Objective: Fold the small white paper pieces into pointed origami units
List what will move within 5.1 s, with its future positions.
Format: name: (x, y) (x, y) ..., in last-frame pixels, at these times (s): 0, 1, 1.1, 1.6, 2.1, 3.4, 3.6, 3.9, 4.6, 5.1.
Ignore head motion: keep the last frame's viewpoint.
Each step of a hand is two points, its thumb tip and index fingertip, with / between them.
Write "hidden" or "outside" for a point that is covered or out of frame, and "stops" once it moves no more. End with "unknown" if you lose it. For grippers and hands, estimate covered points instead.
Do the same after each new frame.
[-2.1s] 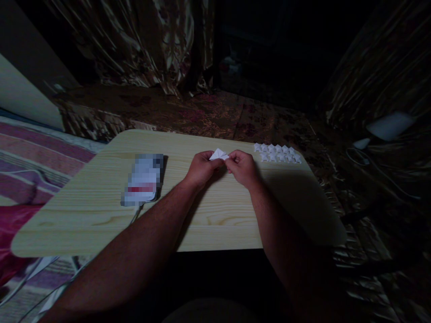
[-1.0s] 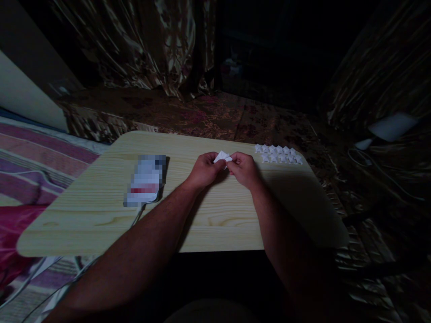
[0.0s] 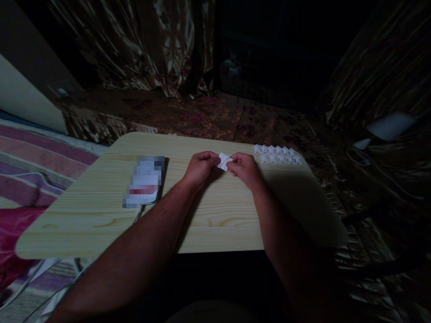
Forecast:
small white folded paper piece: (224, 161) (226, 162) (226, 163) (227, 163) (225, 155) (218, 159) (220, 163) (221, 167) (222, 175) (223, 176)
left hand: (221, 160)/(221, 162) (224, 161)/(223, 162) (224, 162)/(223, 162) (225, 162)/(223, 162) (221, 157)/(218, 157) (222, 165)/(222, 153) (222, 164)/(220, 157) (221, 164)/(219, 159) (224, 171)/(223, 163) (225, 173)/(221, 163)

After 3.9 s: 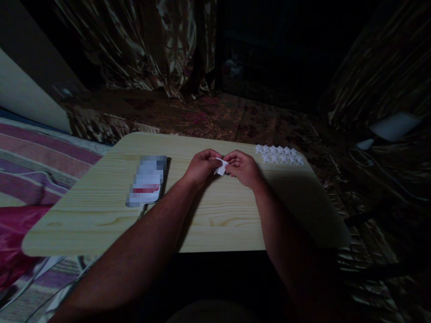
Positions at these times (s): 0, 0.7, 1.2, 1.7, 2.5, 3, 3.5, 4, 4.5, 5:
small white folded paper piece: (222, 167) (223, 175) (225, 176) stops
left hand: (223, 164)/(221, 159) (226, 171)/(224, 163) (227, 173)/(223, 162) (227, 174)/(223, 164) (229, 175)/(225, 164) (229, 176)/(226, 165) (229, 175)/(225, 164) (229, 173)/(226, 163) (229, 171)/(226, 162) (229, 170)/(226, 167)

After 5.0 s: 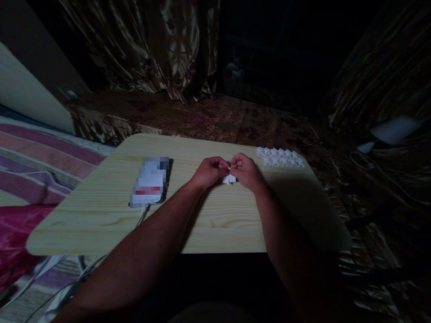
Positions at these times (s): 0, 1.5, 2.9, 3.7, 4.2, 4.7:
small white folded paper piece: (229, 177) (228, 173) (228, 170) (228, 171) (225, 166) (223, 166)
left hand: (230, 171)/(228, 168) (227, 165)/(226, 165) (227, 166)/(226, 162) (228, 165)/(225, 159) (227, 166)/(222, 158) (225, 162)/(222, 157)

